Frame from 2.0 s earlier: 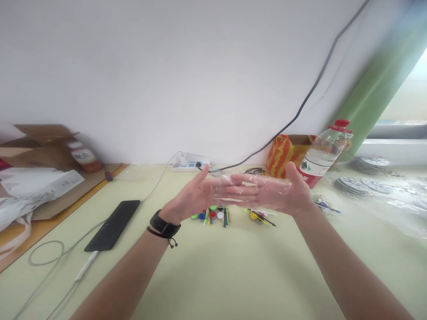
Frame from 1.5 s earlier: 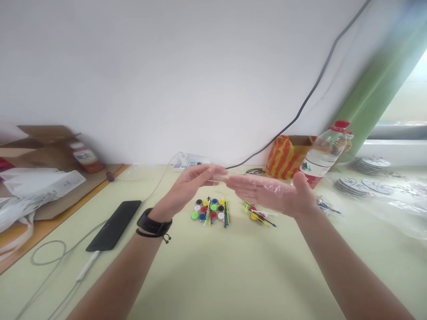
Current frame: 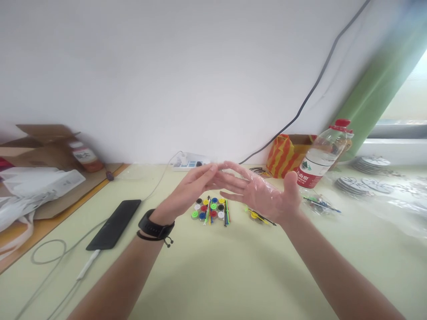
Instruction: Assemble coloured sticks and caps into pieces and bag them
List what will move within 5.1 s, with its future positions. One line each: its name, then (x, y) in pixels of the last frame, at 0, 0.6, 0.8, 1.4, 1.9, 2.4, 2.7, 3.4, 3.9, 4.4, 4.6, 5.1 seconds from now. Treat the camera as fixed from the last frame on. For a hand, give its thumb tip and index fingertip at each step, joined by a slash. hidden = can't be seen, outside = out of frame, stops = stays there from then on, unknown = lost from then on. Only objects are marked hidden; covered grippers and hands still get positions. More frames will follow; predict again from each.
clear plastic bag: (252, 191) (252, 197) (253, 195) (255, 196) (256, 197) (255, 195) (224, 214) (225, 210) (220, 206) (217, 206) (217, 206) (219, 200)
green stick-and-cap piece: hidden hidden hidden hidden hidden hidden hidden hidden hidden (250, 198) (254, 189) (249, 175)
left hand: (219, 166)/(232, 168) (214, 168)/(221, 171) (219, 178)/(222, 177) (218, 175)/(218, 176) (219, 183)/(218, 185) (212, 180)/(210, 181) (209, 188)/(228, 182) (231, 238)/(244, 206) (227, 225)/(235, 193) (224, 226)/(231, 190) (224, 224)/(231, 190) (225, 216)/(233, 191)
right hand: (294, 169)/(225, 164) (264, 198)/(219, 179) (275, 188)/(222, 173) (282, 175)/(224, 174) (288, 171)/(224, 174) (289, 172)/(226, 180) (252, 248)/(215, 218) (258, 217)/(238, 207) (254, 193)/(246, 191) (257, 197)/(256, 200) (259, 188)/(259, 190) (257, 173)/(254, 173)

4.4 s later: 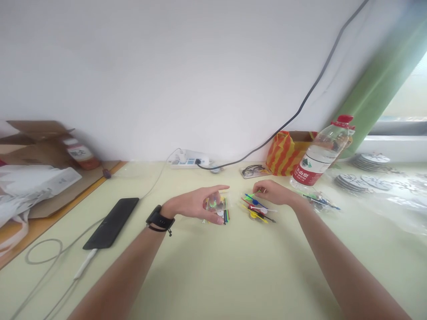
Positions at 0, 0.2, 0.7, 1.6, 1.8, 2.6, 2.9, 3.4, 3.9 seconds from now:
clear plastic bag: (217, 204) (216, 203) (218, 197) (224, 199) (227, 202) (230, 234) (234, 236) (227, 228) (227, 234)
green stick-and-cap piece: (250, 196) (254, 187) (250, 172) (235, 198) hidden hidden hidden (214, 236) hidden
blue stick-and-cap piece: (254, 202) (254, 202) (254, 202) (254, 202) (254, 202) (254, 203) (262, 192) (256, 200) (259, 207)
left hand: (224, 224)/(231, 188) (224, 222)/(230, 187) (225, 213)/(233, 188) (231, 216)/(241, 193) (229, 218)/(242, 193) (232, 254)/(237, 212) (235, 259)/(241, 217) (235, 244)/(234, 210) (237, 248)/(237, 212)
right hand: (257, 195)/(256, 197) (259, 185)/(259, 188) (258, 170)/(255, 170) (248, 184)/(241, 184) (256, 178)/(250, 179) (259, 205)/(261, 210) (269, 192)/(268, 196) (272, 194)/(270, 190) (269, 194)/(269, 192)

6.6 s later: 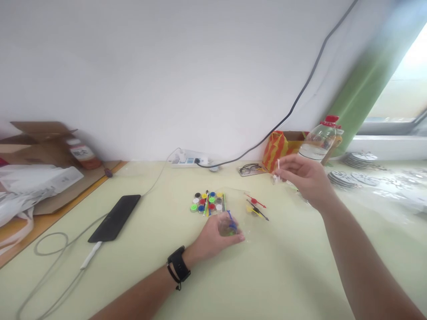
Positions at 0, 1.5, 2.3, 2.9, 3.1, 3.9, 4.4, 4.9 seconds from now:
clear plastic bag: (230, 228) (229, 223) (226, 224) (227, 222) (225, 222) (227, 224) (225, 222) (223, 218)
white stick-and-cap piece: (277, 176) (228, 209) (241, 199) (230, 210) (225, 213) (233, 200) (234, 207) (224, 209)
left hand: (246, 239)/(239, 228) (243, 232)/(237, 213) (241, 229)/(237, 212) (240, 228)/(236, 222) (240, 227)/(237, 220) (242, 234)/(237, 218) (240, 227)/(236, 216) (238, 224)/(234, 217)
right hand: (276, 171)/(277, 167) (233, 195)/(230, 199) (248, 187)/(244, 189) (239, 198)/(230, 198) (234, 203)/(223, 198) (245, 193)/(243, 197) (244, 202)/(237, 205) (231, 199)/(223, 200)

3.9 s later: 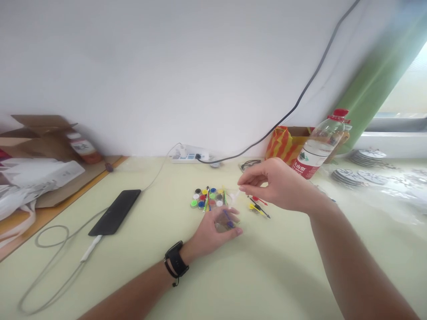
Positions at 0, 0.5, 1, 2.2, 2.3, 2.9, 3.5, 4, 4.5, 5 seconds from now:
clear plastic bag: (227, 221) (225, 218) (223, 215) (229, 214) (228, 213) (229, 219) stops
green stick-and-cap piece: hidden hidden hidden (239, 213) (238, 214) (236, 220) (234, 225) stops
blue stick-and-cap piece: (230, 224) (227, 217) hidden (234, 208) (236, 208) (232, 219) (229, 223) (228, 223) hidden hidden
white stick-and-cap piece: (234, 196) (234, 204) (224, 205) (228, 206) (228, 206) (224, 214) (222, 220) stops
red stick-and-cap piece: (256, 198) (256, 198) (256, 198) (256, 198) (256, 198) (256, 198) (259, 179) (234, 181) (239, 188) (234, 212)
left hand: (242, 231)/(238, 215) (241, 224)/(236, 213) (238, 221)/(235, 214) (243, 231)/(238, 208) (242, 227)/(236, 206) (242, 227)/(237, 213) (243, 234)/(238, 216) (243, 234)/(237, 217) (241, 228)/(235, 215) (241, 226)/(237, 214)
right hand: (246, 189)/(244, 193) (245, 199)/(238, 202) (231, 196)/(224, 196) (244, 194)/(240, 200) (243, 192)/(239, 198) (252, 171)/(247, 172) (255, 173)/(252, 171) (241, 168)/(240, 169) (245, 176)/(241, 181) (242, 177)/(242, 179)

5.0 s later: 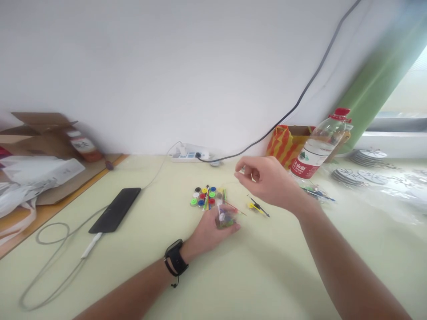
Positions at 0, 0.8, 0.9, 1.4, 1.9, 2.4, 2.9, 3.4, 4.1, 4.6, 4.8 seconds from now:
clear plastic bag: (227, 218) (226, 216) (226, 216) (227, 219) (227, 219) (227, 219) (227, 219) (227, 218) (228, 220) (233, 224) (235, 227)
green stick-and-cap piece: (231, 221) (230, 221) (231, 220) (231, 223) (232, 223) (232, 222) (233, 222) (231, 221) (236, 226) (239, 230) (238, 236)
white stick-and-cap piece: (222, 217) (221, 213) (219, 214) (221, 216) (220, 217) (221, 218) (221, 219) (220, 218) (220, 224) (225, 224) (227, 225)
yellow stick-and-cap piece: (251, 206) (254, 201) (254, 196) (253, 158) (234, 181) (233, 178) (234, 189) (239, 202) (227, 217) (233, 218) (238, 220)
black stick-and-cap piece: (258, 206) (258, 206) (260, 200) (246, 169) (237, 187) hidden (239, 196) (244, 207) (234, 214) (239, 216) (244, 220)
left hand: (240, 225)/(236, 213) (241, 228)/(236, 211) (240, 227)/(234, 211) (240, 232)/(235, 214) (241, 231)/(236, 213) (239, 230)/(237, 214) (239, 231)/(237, 217) (237, 227)/(236, 216) (243, 237)/(241, 214) (245, 238)/(243, 215) (248, 250)/(247, 225)
right hand: (242, 176)/(241, 178) (250, 197)/(250, 197) (250, 191)/(251, 192) (259, 149)/(261, 150) (234, 175)/(236, 179) (230, 174)/(234, 178) (238, 189)/(235, 193) (248, 198)/(240, 201) (240, 179)/(242, 185) (239, 186)/(235, 190) (241, 203)/(243, 209)

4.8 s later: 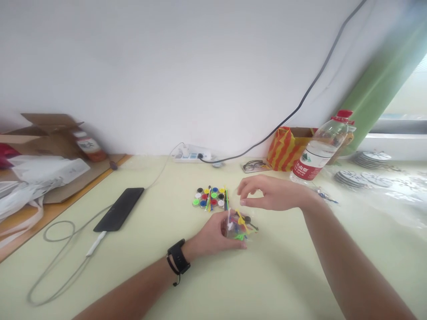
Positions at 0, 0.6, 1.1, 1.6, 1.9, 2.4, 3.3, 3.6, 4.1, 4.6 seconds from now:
clear plastic bag: (238, 228) (236, 224) (236, 228) (233, 211) (231, 210) (234, 214) (234, 208) (240, 204) (253, 201) (250, 199)
green stick-and-cap piece: (240, 236) hidden hidden hidden hidden hidden hidden (230, 215) (247, 211) (243, 205)
white stick-and-cap piece: (230, 226) (228, 226) (226, 220) (223, 215) (222, 208) (222, 207) (223, 206) hidden hidden hidden
red stick-and-cap piece: hidden hidden hidden (235, 216) (234, 215) (234, 214) (236, 211) (237, 208) (253, 207) (248, 204)
yellow stick-and-cap piece: (241, 220) (238, 220) (238, 226) (240, 194) (231, 203) (234, 203) (240, 202) (242, 197) (255, 199) (251, 198)
black stick-and-cap piece: (247, 220) (245, 219) (246, 225) (245, 209) (244, 212) (245, 211) (247, 209) (247, 210) (263, 205) (257, 203)
left hand: (250, 250)/(249, 225) (248, 238)/(247, 227) (249, 239)/(250, 227) (243, 225)/(240, 215) (241, 221)/(238, 218) unknown
right hand: (244, 204)/(246, 210) (238, 214)/(232, 212) (232, 223)/(228, 225) (252, 184)/(254, 189) (241, 187)/(243, 193) (245, 200)/(250, 202) (242, 189)/(244, 194) (247, 181)/(248, 185) (254, 188)/(255, 193) (252, 180)/(250, 186)

